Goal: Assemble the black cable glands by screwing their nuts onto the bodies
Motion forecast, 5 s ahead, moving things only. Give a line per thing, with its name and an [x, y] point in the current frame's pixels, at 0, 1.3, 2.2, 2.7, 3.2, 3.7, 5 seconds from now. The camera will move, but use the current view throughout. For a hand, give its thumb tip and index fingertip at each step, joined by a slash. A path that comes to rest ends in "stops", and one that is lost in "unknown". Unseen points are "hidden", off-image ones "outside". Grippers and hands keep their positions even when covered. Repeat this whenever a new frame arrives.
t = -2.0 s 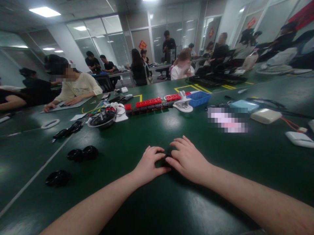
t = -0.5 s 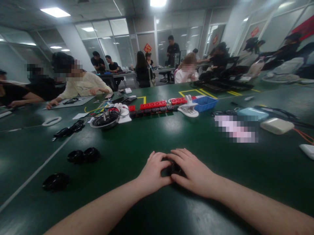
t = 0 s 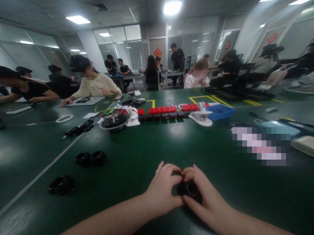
right hand: [189, 197]/[185, 183] [196, 195]/[182, 180] [198, 205]/[190, 201] [198, 188]/[198, 193] [195, 188]/[195, 186] [195, 198]/[186, 182] [193, 200]/[181, 182]

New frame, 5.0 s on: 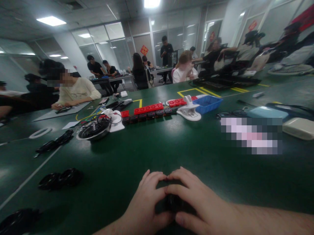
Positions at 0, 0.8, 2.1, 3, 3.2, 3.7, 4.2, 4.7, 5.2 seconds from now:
left hand: [167, 212]/[177, 191] [171, 213]/[177, 190] [174, 216]/[176, 190] [171, 213]/[177, 194] [171, 213]/[176, 193] [171, 212]/[176, 192] [170, 211]/[178, 190] stops
right hand: [176, 221]/[163, 197] [180, 218]/[170, 192] outside/[164, 225] [185, 206]/[182, 210] [181, 201]/[183, 206] [178, 202]/[182, 201] [177, 214]/[171, 197] [177, 223]/[168, 196] [177, 222]/[168, 195]

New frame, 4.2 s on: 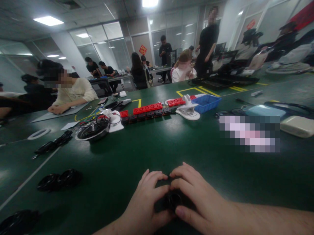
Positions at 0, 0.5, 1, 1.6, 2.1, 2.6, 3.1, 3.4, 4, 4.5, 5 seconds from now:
right hand: [176, 212]/[170, 195] [176, 221]/[167, 195] [176, 220]/[167, 194] [175, 217]/[165, 192] [177, 211]/[168, 194] [180, 210]/[162, 194] [175, 232]/[165, 211] outside/[169, 222] [182, 221]/[178, 224] [180, 203]/[181, 208] [177, 197]/[186, 198]

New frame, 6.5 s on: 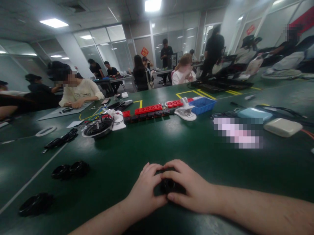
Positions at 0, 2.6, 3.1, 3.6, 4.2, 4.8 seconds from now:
black cable gland with nut: [169, 186] [168, 178] [168, 178] [168, 178] [169, 181] [167, 179]

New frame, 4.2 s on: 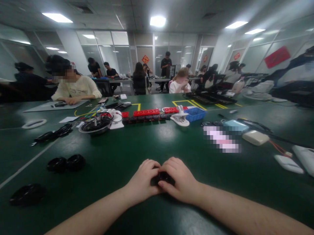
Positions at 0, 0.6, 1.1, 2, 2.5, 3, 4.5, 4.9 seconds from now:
right hand: [162, 183]/[159, 176] [167, 187]/[167, 189] [164, 179]/[169, 176] [162, 185]/[157, 167] [163, 180]/[162, 174] [167, 185]/[155, 181] [166, 176]/[169, 175] [164, 181]/[167, 174]

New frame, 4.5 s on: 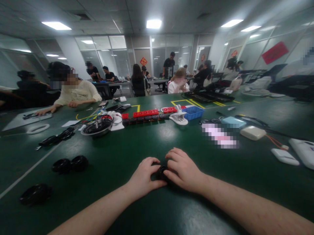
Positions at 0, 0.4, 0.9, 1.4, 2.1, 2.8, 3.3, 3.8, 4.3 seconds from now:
right hand: [166, 171]/[168, 171] [163, 176]/[166, 170] [162, 183]/[164, 172] [165, 176]/[165, 170] [165, 174]/[163, 172] [163, 190]/[157, 182] [165, 188]/[162, 188] [167, 173]/[168, 177] [166, 171]/[167, 173]

